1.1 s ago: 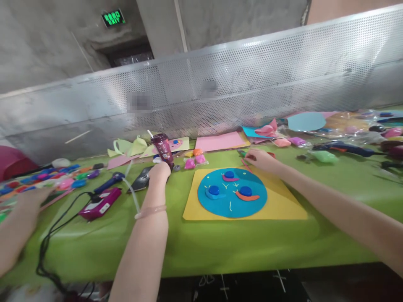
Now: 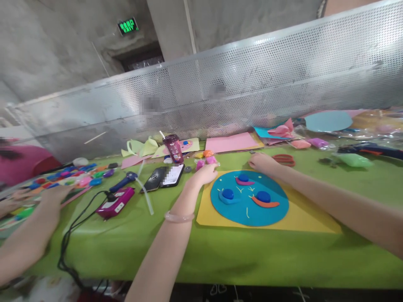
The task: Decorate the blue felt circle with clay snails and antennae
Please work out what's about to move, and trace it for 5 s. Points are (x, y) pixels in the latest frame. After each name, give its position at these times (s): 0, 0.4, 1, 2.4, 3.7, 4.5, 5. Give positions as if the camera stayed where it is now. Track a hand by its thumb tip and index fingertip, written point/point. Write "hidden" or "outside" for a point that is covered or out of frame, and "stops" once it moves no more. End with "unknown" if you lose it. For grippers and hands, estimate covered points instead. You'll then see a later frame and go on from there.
left hand: (215, 172)/(219, 165) (215, 172)/(219, 166) (215, 172)/(219, 166) (214, 170)/(220, 168) (211, 165)/(216, 165) (211, 165)/(217, 165) (214, 167)/(219, 167)
right hand: (250, 163)/(252, 167) (252, 163)/(254, 166) (258, 166)/(250, 165) (260, 166)/(247, 162) (245, 163)/(245, 167) (242, 206)/(246, 209) (245, 208)/(253, 214)

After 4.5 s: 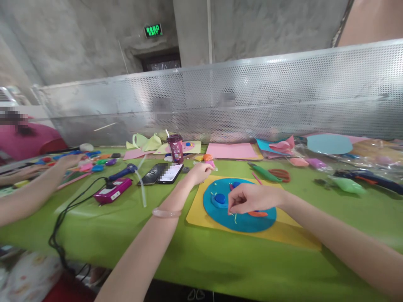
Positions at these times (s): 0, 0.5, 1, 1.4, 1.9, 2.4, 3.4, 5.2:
thin light green clay strip: (229, 213) (232, 216) (234, 219) (234, 219) (233, 220) (238, 219) stops
left hand: (209, 170)/(215, 171) (211, 171)/(217, 173) (211, 173)/(216, 174) (211, 173)/(217, 175) (212, 172)/(220, 172) (220, 225)/(234, 229) (220, 224)/(236, 218) (220, 225)/(236, 222)
right hand: (231, 212)/(235, 216) (234, 215)/(241, 222) (234, 217)/(240, 226) (235, 216)/(240, 225) (238, 213)/(235, 220) (244, 216)/(246, 229) (243, 217)/(253, 230) (252, 215)/(245, 228)

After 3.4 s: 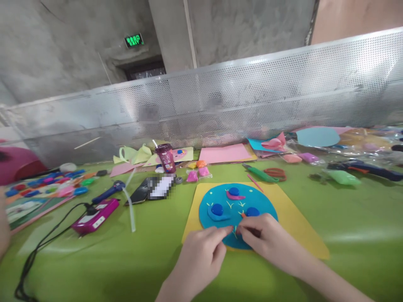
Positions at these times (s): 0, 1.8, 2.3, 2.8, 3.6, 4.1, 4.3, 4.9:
bag of light green clay: (344, 177) (344, 177) (302, 161) (269, 147) (234, 173) stops
left hand: (218, 240)/(235, 230) (219, 240)/(235, 234) (220, 214)/(225, 204) (236, 161)/(239, 165) (234, 174)/(232, 176) (238, 171)/(234, 175) (239, 171)/(236, 176) (233, 173)/(232, 178)
right hand: (242, 229)/(255, 243) (252, 227)/(245, 243) unknown

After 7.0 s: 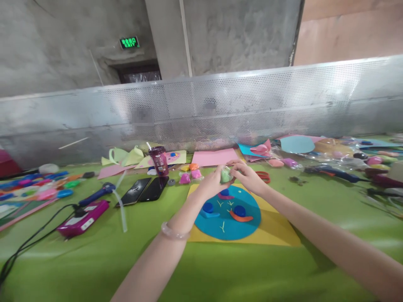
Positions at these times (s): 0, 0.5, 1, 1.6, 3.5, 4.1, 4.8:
bag of light green clay: (225, 174) (228, 181) (230, 180) (222, 173) (230, 172) (231, 156) (224, 168)
left hand: (232, 183)/(227, 168) (230, 187)/(230, 177) (235, 185)/(232, 175) (231, 175)/(228, 173) (165, 173)/(155, 168) (196, 170)/(197, 159) (151, 165)/(154, 160)
right hand: (231, 170)/(233, 175) (227, 180)/(232, 179) (230, 179)/(234, 178) (233, 175)/(234, 178) (236, 166)/(237, 170) (238, 162)/(235, 162) (241, 171)/(235, 170)

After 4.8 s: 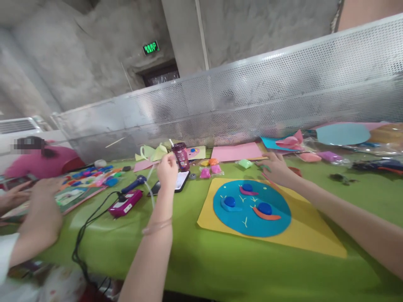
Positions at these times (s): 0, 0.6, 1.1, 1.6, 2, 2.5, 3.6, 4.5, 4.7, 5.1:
left hand: (174, 161)/(176, 155) (167, 184)/(178, 180) (167, 184)/(179, 179) (167, 182)/(178, 176) (149, 170)/(154, 163) (169, 179)/(178, 176) (171, 182)/(179, 179) (170, 175)/(178, 171) (182, 169)/(188, 172) (213, 165)/(216, 165)
right hand: (264, 167)/(258, 165) (263, 167)/(257, 166) (263, 167)/(256, 166) (261, 167)/(255, 167) (261, 167)/(255, 167) (259, 170)/(254, 172) (257, 167)/(249, 169) (257, 167)/(251, 170) (262, 162)/(252, 161) (265, 174)/(264, 173)

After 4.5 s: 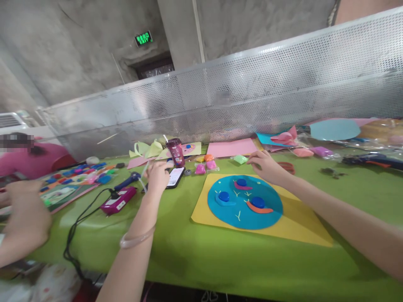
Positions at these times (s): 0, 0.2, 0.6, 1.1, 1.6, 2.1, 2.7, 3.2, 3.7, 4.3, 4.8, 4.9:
bag of bright pink clay: (211, 164) (211, 164) (213, 165) (212, 166) (213, 164) (223, 164) (224, 164) (230, 164) (235, 156) (223, 159) stops
bag of salmon pink clay: (302, 153) (302, 153) (302, 153) (302, 153) (302, 153) (302, 153) (302, 153) (302, 153) (302, 153) (305, 151) (286, 135) (269, 134)
left hand: (164, 172)/(173, 167) (176, 165)/(183, 168) (208, 161)/(211, 161) (213, 170)/(212, 162) (210, 166)/(213, 160) (222, 164)/(224, 160) (225, 159)/(227, 164) (224, 162)/(227, 162) (224, 167)/(226, 167) (225, 170)/(229, 171) (228, 168)/(231, 170) (229, 166)/(233, 167)
right hand: (252, 163)/(246, 166) (256, 157)/(247, 157) (260, 170)/(258, 169) (273, 168)/(266, 170) (266, 168)/(263, 169) (228, 159)/(225, 157) (228, 162)/(231, 164) (234, 161)/(232, 164) (246, 148)/(241, 147) (300, 151)/(295, 151) (291, 135)/(288, 136) (274, 137)/(270, 138)

